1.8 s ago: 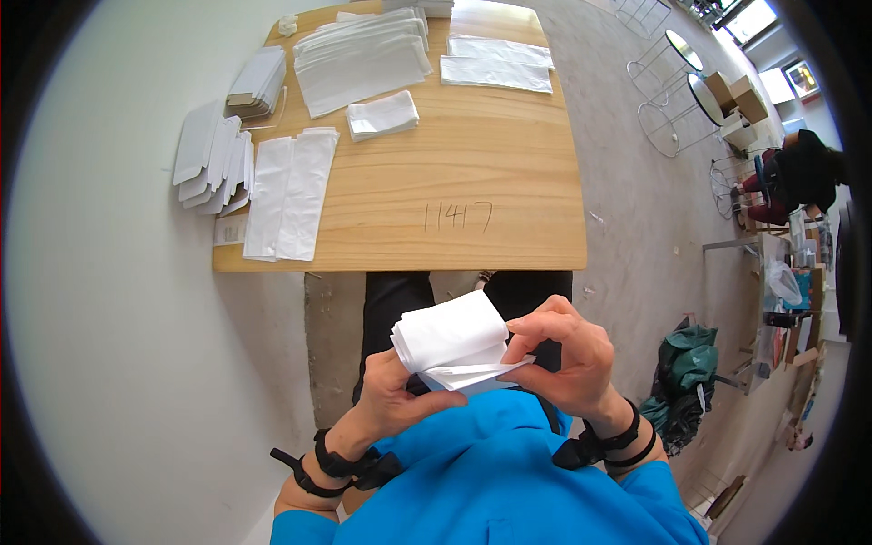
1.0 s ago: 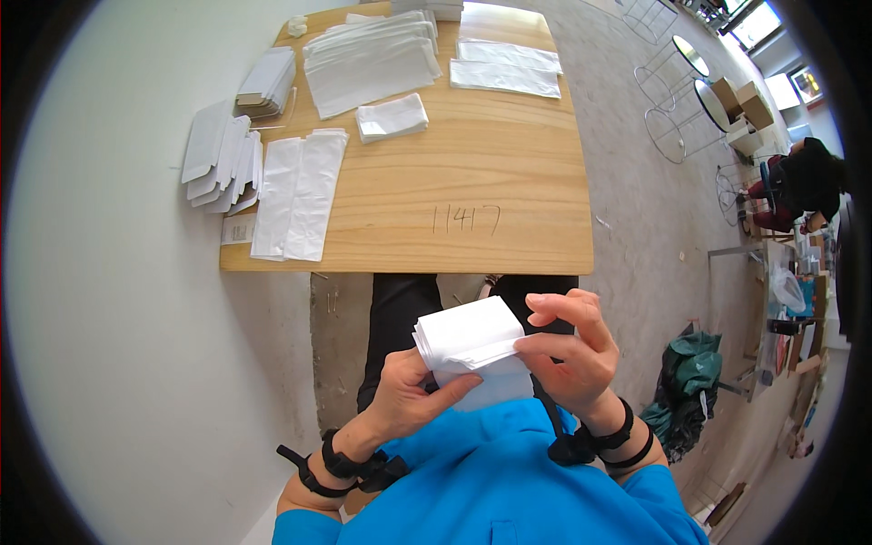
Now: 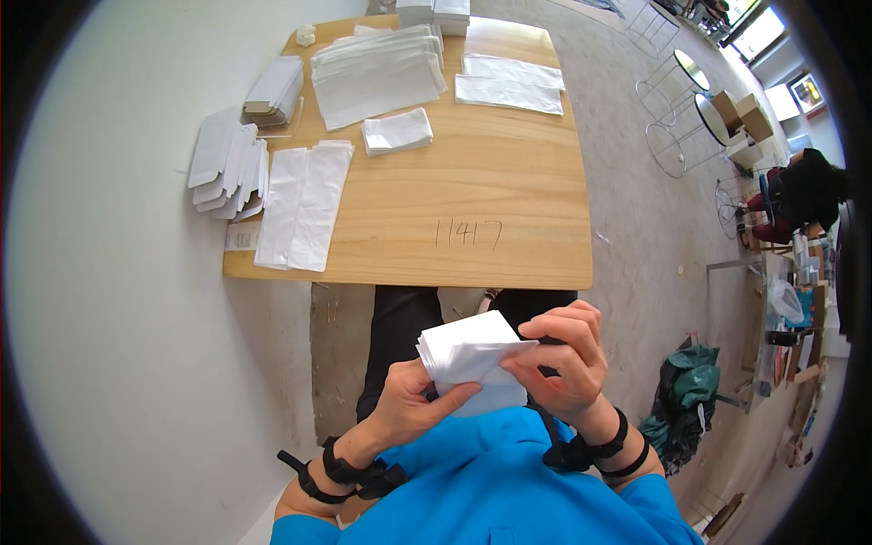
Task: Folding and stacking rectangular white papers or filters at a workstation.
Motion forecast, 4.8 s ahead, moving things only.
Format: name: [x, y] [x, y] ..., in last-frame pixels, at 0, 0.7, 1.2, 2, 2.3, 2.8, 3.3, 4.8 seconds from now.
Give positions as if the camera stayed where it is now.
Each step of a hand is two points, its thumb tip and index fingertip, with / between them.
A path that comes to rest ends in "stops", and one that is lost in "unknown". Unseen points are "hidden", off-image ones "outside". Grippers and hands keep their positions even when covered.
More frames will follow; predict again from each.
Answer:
left hand: [473, 391]/[477, 364] [474, 394]/[477, 362] [430, 379]/[466, 364] [457, 401]/[471, 388] [453, 404]/[466, 390] [465, 410]/[470, 380] [458, 401]/[469, 387] [455, 404]/[459, 393]
right hand: [501, 367]/[517, 348] [506, 373]/[500, 365] [503, 393]/[499, 387] [517, 368]/[526, 335] [510, 373]/[519, 346] [520, 374]/[530, 366] [516, 395]/[526, 346] [504, 404]/[504, 378]

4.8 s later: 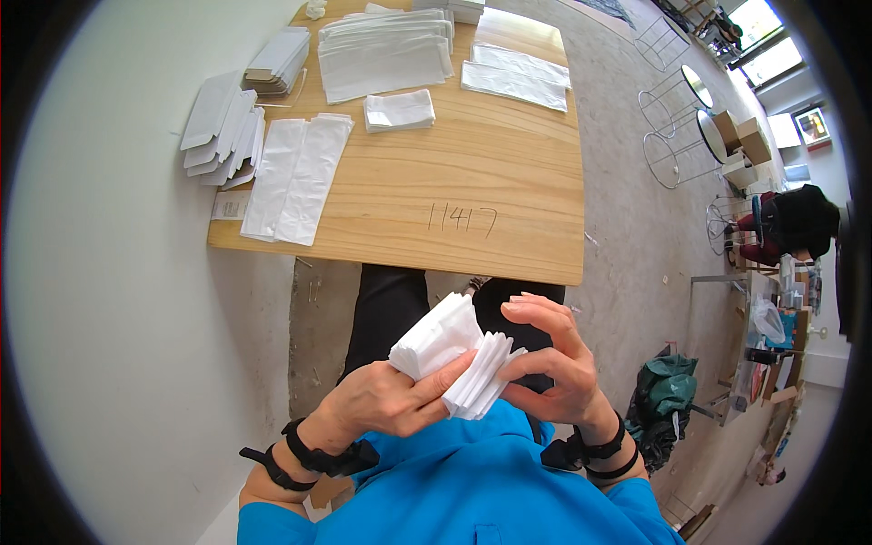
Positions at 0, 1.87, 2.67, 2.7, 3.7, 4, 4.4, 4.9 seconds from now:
stack of small folded white papers: [456, 354] [411, 325] [409, 294] [409, 292] [475, 108] [472, 111] [480, 108] [480, 108]
left hand: [443, 391]/[447, 380] [361, 313]/[399, 297] [400, 309]/[412, 291] [401, 308]/[412, 290] [445, 114]/[440, 120] [438, 109]/[429, 101] [464, 84]/[453, 81] [467, 86]/[453, 78]
right hand: [495, 394]/[499, 366] [466, 320]/[432, 298] [433, 322]/[431, 294] [434, 318]/[434, 293] [496, 122]/[497, 120] [487, 123]/[497, 127] [555, 103]/[572, 111] [547, 114]/[552, 112]

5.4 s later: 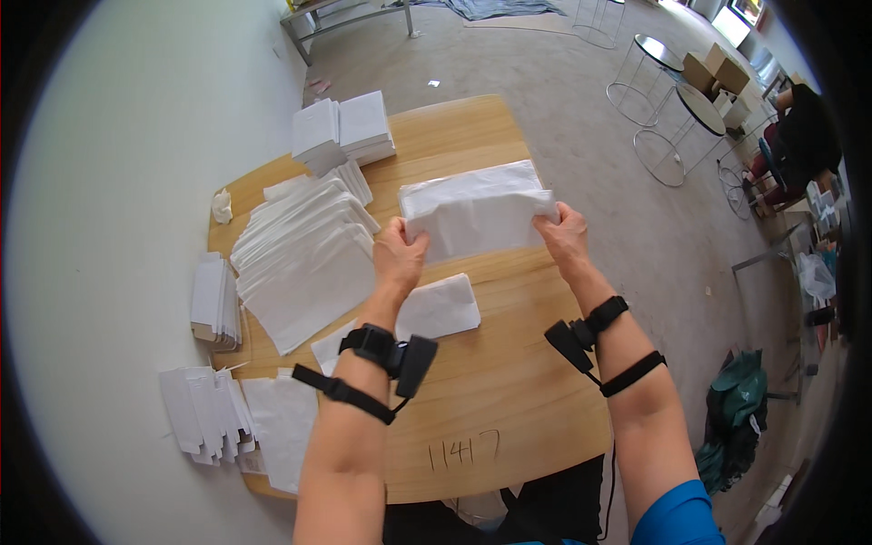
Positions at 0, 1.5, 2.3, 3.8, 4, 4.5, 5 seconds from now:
stack of long white papers: [481, 225] [486, 433] [487, 436] [451, 457] [450, 458] [458, 461] [481, 392]
left hand: [425, 235]/[417, 234] [423, 442]/[420, 439] [402, 426]/[418, 437] [424, 437]/[421, 416] [411, 429]/[405, 410] [384, 447]/[395, 443] [407, 391]/[403, 385]
right hand: [539, 222]/[541, 218] [554, 409]/[559, 402] [580, 371]/[566, 400] [536, 411]/[481, 424] [545, 428]/[499, 430] [526, 433]/[527, 417] [555, 347]/[558, 330]

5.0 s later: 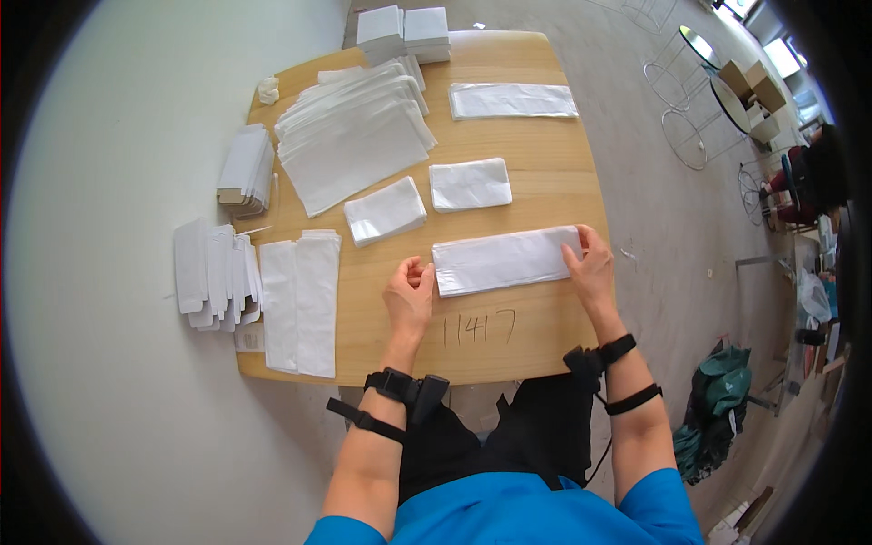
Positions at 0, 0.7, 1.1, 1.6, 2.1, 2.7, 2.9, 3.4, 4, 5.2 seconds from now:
single long white paper strip: hidden [506, 256] [491, 283] [517, 303] [512, 306] [502, 319] [495, 322] [514, 330] [518, 331] [541, 326]
left hand: [427, 267]/[422, 264] [450, 276]/[440, 272] [472, 279]/[474, 279] [453, 296]/[455, 300] [439, 298]/[440, 300] [527, 341]/[522, 334] [553, 332]/[543, 326] [521, 321]/[521, 324] [480, 361]/[465, 337] [485, 382]/[472, 349]
right hand: [572, 245]/[577, 228] [475, 266]/[480, 265] [517, 293]/[493, 292] [560, 296]/[560, 282] [572, 300]/[567, 294] [566, 328]/[562, 333] [556, 336]/[554, 339] [568, 332]/[566, 339] [557, 320]/[563, 310] [590, 314]/[584, 310]

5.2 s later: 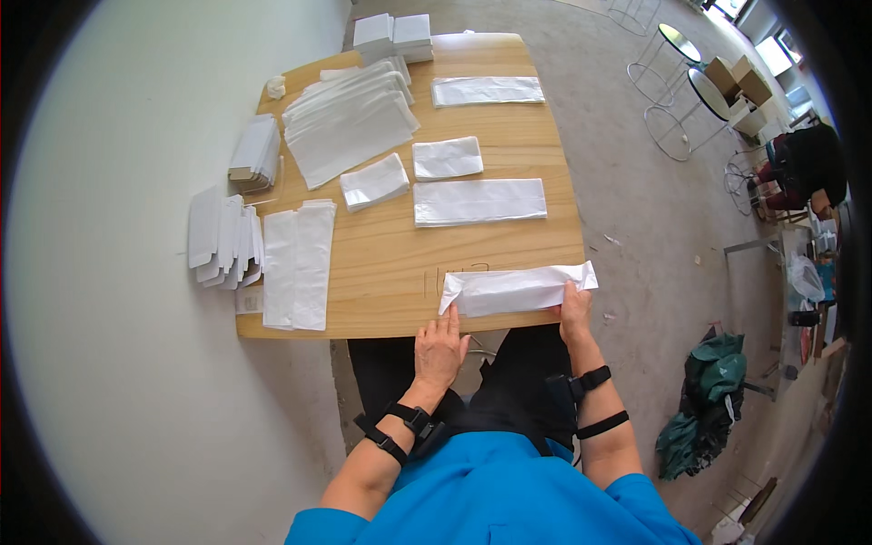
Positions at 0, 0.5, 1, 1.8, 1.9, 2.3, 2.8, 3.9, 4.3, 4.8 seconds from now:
single long white paper strip: [518, 289] [518, 295] [490, 285] [482, 287] [482, 288] [479, 288] stops
left hand: [466, 341]/[451, 305] [452, 342]/[439, 305] [428, 345]/[414, 293] [471, 349]/[456, 290] [471, 348]/[454, 289] [469, 347]/[453, 289] [462, 344]/[443, 291] unknown
right hand: [566, 280]/[561, 279] [578, 290]/[604, 280] [472, 316]/[486, 282] [511, 295]/[524, 261] [489, 308]/[499, 272] [462, 318]/[476, 280] unknown

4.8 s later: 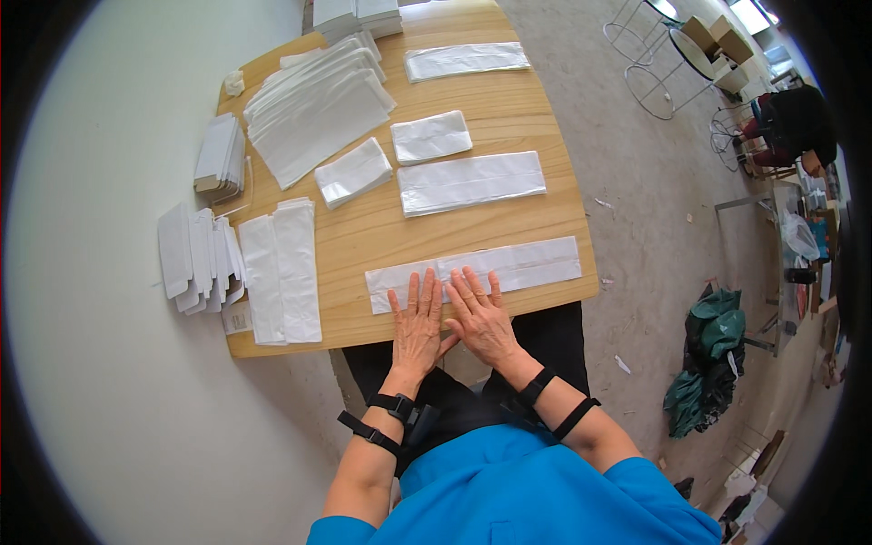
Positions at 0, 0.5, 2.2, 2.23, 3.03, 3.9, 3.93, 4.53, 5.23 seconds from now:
single long white paper strip: [474, 272] [475, 274] [502, 264] stops
right hand: [449, 323]/[452, 285] [483, 296]/[484, 273] [459, 281]/[463, 286] [464, 279]/[466, 284] [498, 269]/[513, 265] [502, 267]/[502, 254] [503, 266]/[504, 253] [501, 267]/[503, 253] [579, 264]/[576, 258]

